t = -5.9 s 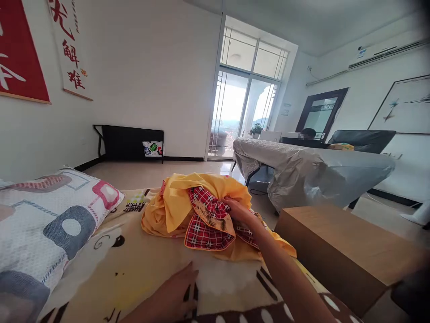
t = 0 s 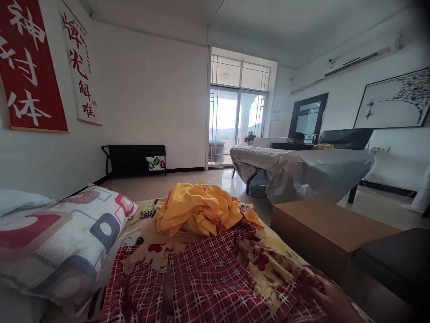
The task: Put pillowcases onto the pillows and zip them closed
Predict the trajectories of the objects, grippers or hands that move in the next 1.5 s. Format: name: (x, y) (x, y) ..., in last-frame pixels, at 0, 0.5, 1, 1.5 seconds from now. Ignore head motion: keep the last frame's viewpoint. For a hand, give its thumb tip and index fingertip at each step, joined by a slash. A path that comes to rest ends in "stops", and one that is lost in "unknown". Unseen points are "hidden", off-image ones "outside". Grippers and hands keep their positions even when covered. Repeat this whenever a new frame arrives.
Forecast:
red plaid puppy pillowcase: hidden (198, 296) (195, 290) (211, 264)

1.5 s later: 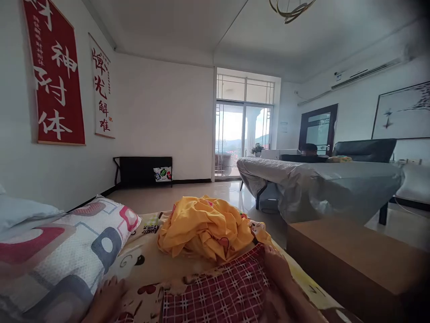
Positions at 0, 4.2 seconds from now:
red plaid puppy pillowcase: (218, 292) (211, 308)
left hand: (119, 292)/(123, 285) outside/(115, 303)
right hand: (268, 254)/(264, 250) (115, 305)/(109, 296)

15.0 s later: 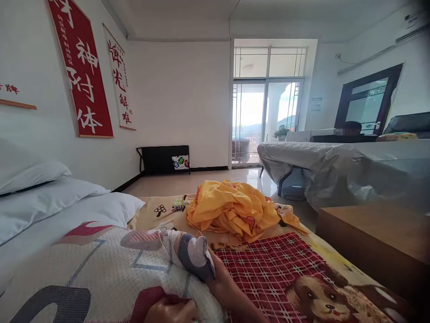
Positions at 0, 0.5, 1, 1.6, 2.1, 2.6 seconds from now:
pink and grey patterned pillow: (107, 274) (79, 282) (89, 276) (91, 279) (71, 291) (73, 289)
right hand: (199, 280)/(194, 248) outside/(169, 304) (192, 303)/(180, 268) (191, 312)/(186, 284) (205, 279)/(206, 289) outside

